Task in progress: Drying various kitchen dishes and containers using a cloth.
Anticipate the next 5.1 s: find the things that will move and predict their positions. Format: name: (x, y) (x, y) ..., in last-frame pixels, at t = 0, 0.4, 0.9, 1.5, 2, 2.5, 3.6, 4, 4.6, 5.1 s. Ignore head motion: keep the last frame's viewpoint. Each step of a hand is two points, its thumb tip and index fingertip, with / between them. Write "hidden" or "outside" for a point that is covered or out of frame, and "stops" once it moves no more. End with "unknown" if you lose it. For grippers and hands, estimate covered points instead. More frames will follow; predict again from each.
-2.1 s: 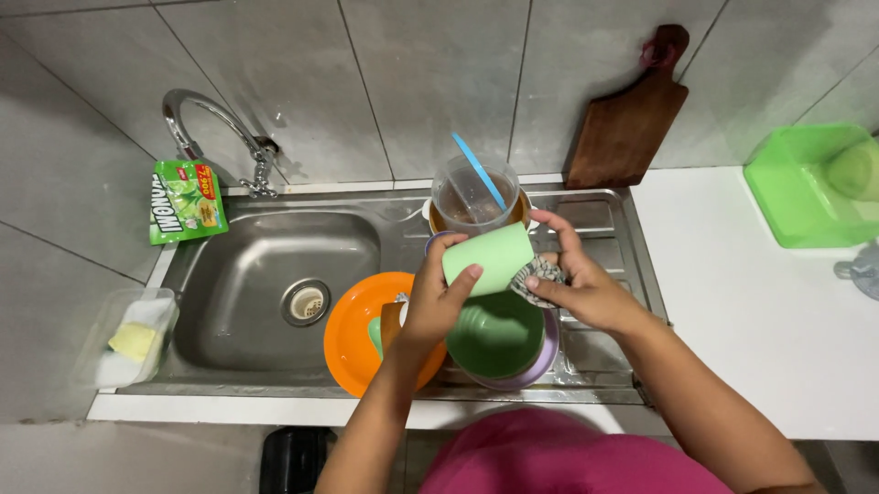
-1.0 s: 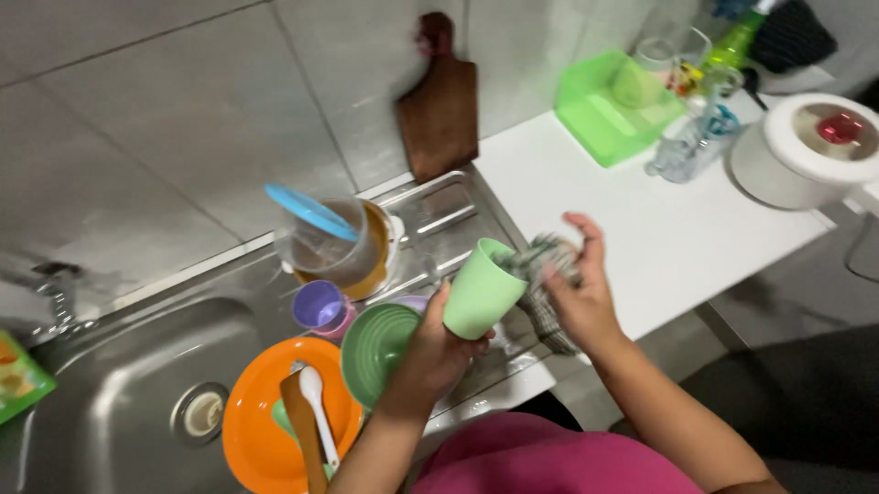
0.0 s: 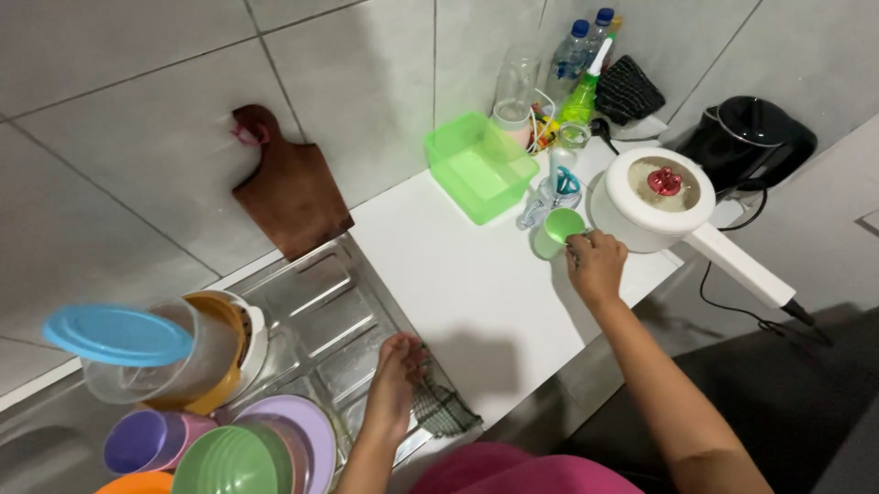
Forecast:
light green plastic cup: (556, 233) (556, 210) (542, 178) (539, 175) (539, 175) (546, 183) (502, 237) stops
checkered dish cloth: (577, 252) (566, 229) (554, 191) (522, 209) (501, 213) (555, 220) (519, 254) (510, 238) (474, 207) (466, 221)
green rectangular plastic container: (481, 166) (481, 166) (481, 166) (481, 166) (481, 166) (481, 166) (481, 166) (481, 166) (459, 170) (441, 187)
clear mug with straw: (551, 198) (551, 179) (548, 144) stops
left hand: (403, 343)/(411, 337) (403, 322)/(411, 314) (406, 315)/(414, 307) (412, 315)/(423, 310) (393, 320)/(403, 316) (387, 326)/(396, 322) (376, 339)/(386, 333) (364, 356)/(374, 351) (338, 364)/(347, 354) (385, 319)/(391, 309)
right hand: (568, 252)/(568, 243) (559, 225)/(562, 217) (550, 187)/(553, 182) (512, 210)/(516, 179) (488, 214)/(495, 200) (547, 201)/(559, 189) (509, 249)/(516, 238) (492, 227)/(505, 202) (456, 193)/(455, 190) (484, 180)/(479, 184)

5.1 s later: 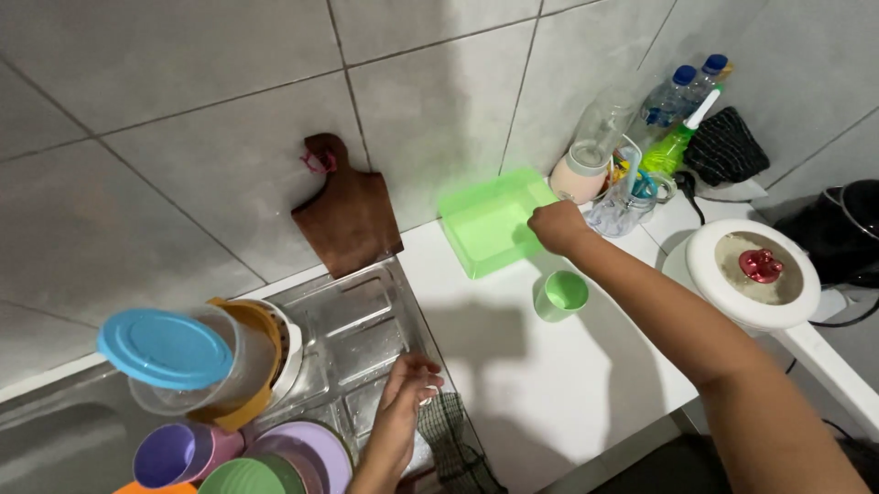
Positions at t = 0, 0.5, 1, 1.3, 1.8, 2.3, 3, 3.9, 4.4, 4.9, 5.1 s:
checkered dish cloth: (523, 274) (511, 296) (495, 325) (399, 410) (326, 449) (277, 434) (235, 432) (98, 482) outside outside outside
purple plastic cup: (170, 454) (170, 454) (170, 454) (170, 454) (170, 454) (165, 442) (149, 448) outside outside outside outside
green rectangular plastic container: (499, 221) (515, 204) (504, 189) stops
left hand: (424, 375)/(432, 364) (437, 363)/(445, 352) (436, 397)/(433, 365) (397, 428)/(404, 404) outside/(160, 484) (184, 471)/(153, 419) (173, 477)/(136, 424) outside outside outside outside
right hand: (548, 229)/(543, 231) (567, 219)/(565, 213) (488, 293)/(481, 287) (407, 390)/(386, 379) (332, 465)/(315, 432) (272, 445)/(274, 405) (233, 443)/(235, 404) (100, 492)/(94, 443) outside outside outside

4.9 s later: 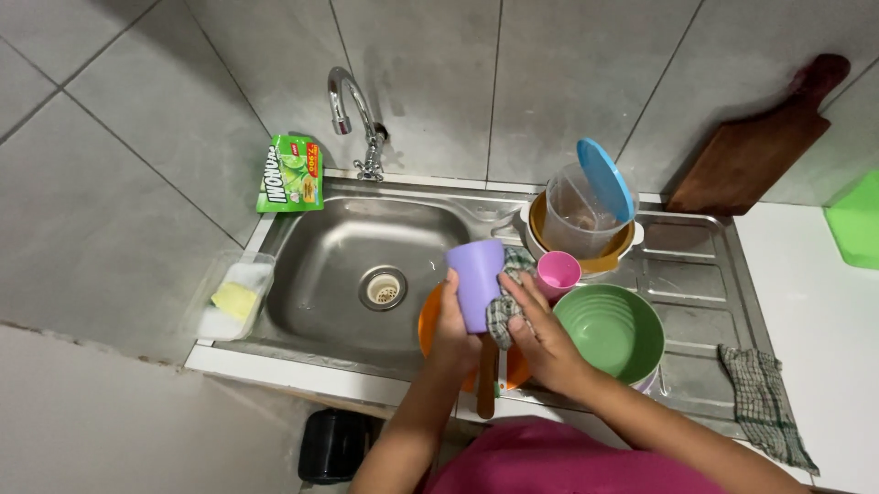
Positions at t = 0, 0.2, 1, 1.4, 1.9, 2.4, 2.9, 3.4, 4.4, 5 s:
checkered dish cloth: (507, 305) (543, 263) (531, 284) (556, 272) (578, 265) (566, 264) (530, 293) (550, 277) (587, 255) (563, 280)
purple plastic cup: (478, 284) (515, 302) (523, 293) (532, 305) (554, 299) (565, 316) (512, 276) (518, 260) (532, 283) (533, 304)
left hand: (445, 273)/(481, 263) (481, 276)/(526, 281) (513, 291)/(531, 276) (508, 279)/(539, 276) (518, 273)/(558, 279) (564, 309)/(562, 286) (502, 272)/(521, 260) (505, 256)/(525, 252) (507, 259)/(529, 253) (549, 329)/(544, 272)
right hand: (515, 315)/(502, 278) (548, 267)/(541, 240) (551, 279)/(545, 230) (563, 275)/(558, 228) (589, 254)/(562, 244) (561, 262)/(563, 271) (531, 314)/(531, 271) (560, 281)/(556, 246) (588, 263)/(582, 243) (578, 310)/(569, 275)

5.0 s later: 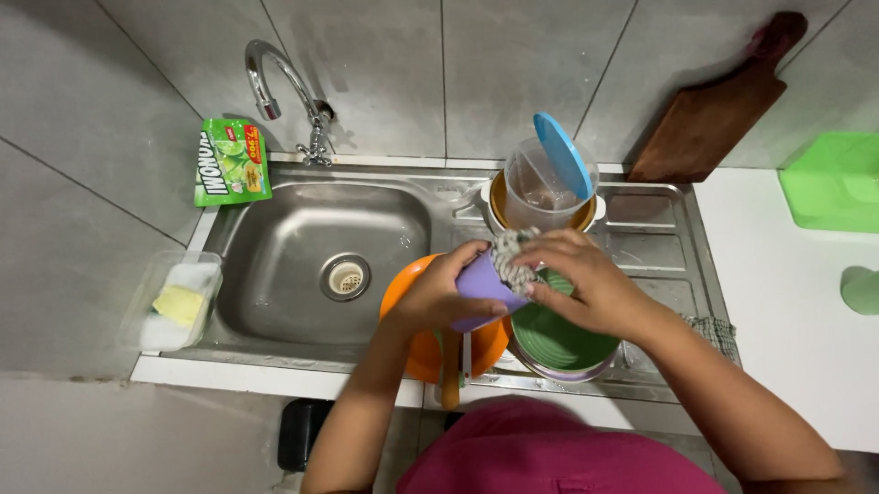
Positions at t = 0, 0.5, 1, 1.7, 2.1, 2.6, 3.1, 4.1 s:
checkered dish cloth: (514, 259) (548, 273) (550, 272) (533, 271) (545, 242) (548, 272) (599, 248) (537, 254)
purple plastic cup: (486, 287) (514, 277) (519, 281) (504, 286) (506, 244) (519, 272) (498, 259) (500, 280)
left hand: (503, 311)/(496, 251) (521, 318)/(530, 246) (530, 320)/(538, 243) (508, 325)/(521, 262) (512, 282)/(516, 217) (529, 311)/(532, 231) (506, 312)/(504, 228) (464, 258)/(495, 246)
right hand: (531, 289)/(519, 254) (549, 288)/(516, 298) (573, 316)/(517, 272) (505, 357)/(491, 304) (540, 277)/(525, 250) (524, 343)/(513, 290) (611, 271)/(605, 268) (527, 287)/(548, 229)

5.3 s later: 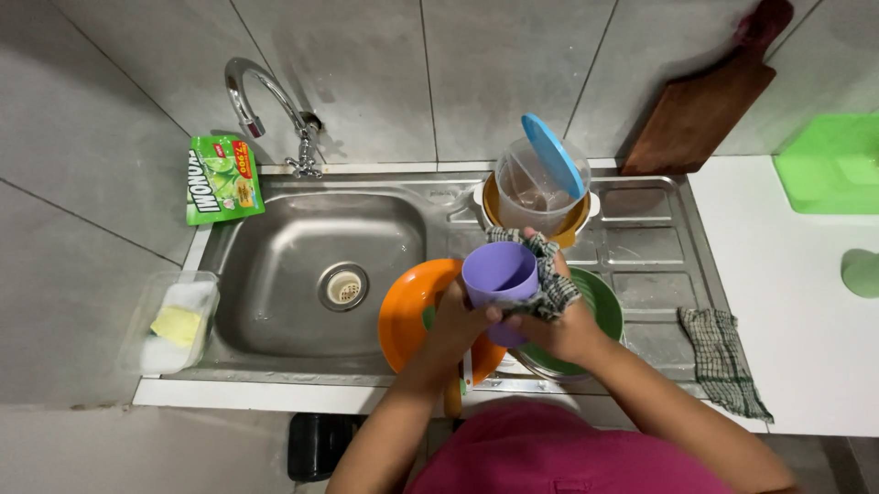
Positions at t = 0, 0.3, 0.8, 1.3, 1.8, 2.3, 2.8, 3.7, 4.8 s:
checkered dish cloth: (544, 277) (559, 263) (512, 282) (520, 283) (640, 305) outside outside outside outside
purple plastic cup: (501, 288) (509, 309) (473, 253) (487, 264) (587, 317) (825, 406) outside outside outside
left hand: (501, 307)/(500, 271) (508, 307)/(513, 270) (436, 240)/(487, 232) (460, 256)/(516, 249) (563, 295)/(585, 288) (814, 371)/(809, 374) outside outside outside/(863, 273)
right hand: (505, 315)/(532, 233) (552, 265)/(526, 248) (497, 324)/(502, 284) (505, 323)/(511, 285) (661, 345)/(635, 283) outside/(848, 369) outside outside outside

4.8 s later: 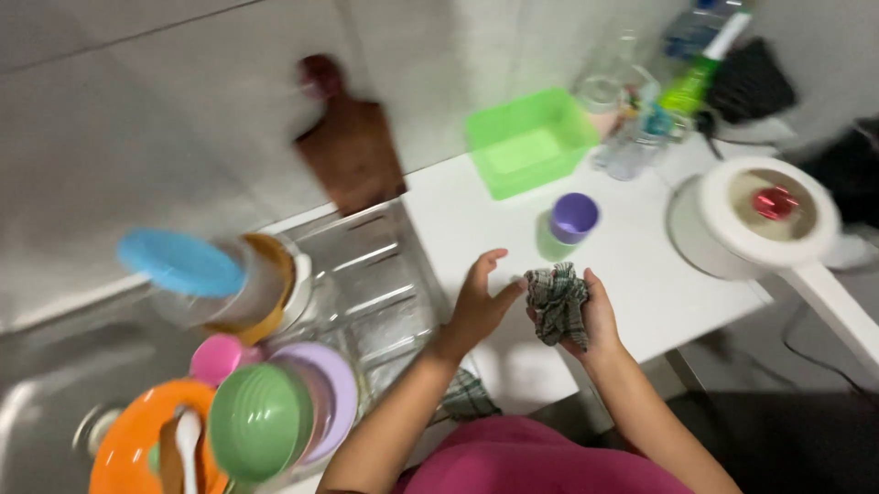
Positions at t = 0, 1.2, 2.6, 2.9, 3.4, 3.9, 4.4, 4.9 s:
checkered dish cloth: (558, 303) (362, 331) outside (98, 408) (106, 339) (50, 416) (78, 386) (33, 398)
pink plastic cup: (222, 360) (201, 354) (40, 454) (130, 456) (81, 447) (92, 427) (149, 421) (91, 420)
left hand: (525, 282)/(502, 252) (199, 377)/(188, 366) outside (53, 441)/(76, 394) (26, 482)/(60, 403) (41, 439)/(101, 402) (97, 413)/(153, 386) (38, 425)/(100, 388)
right hand: (588, 272)/(544, 275) (366, 294)/(347, 300) outside (62, 420)/(100, 428) (93, 299)/(91, 300) (71, 451)/(29, 398) (44, 393)/(83, 398) (30, 436)/(55, 367)

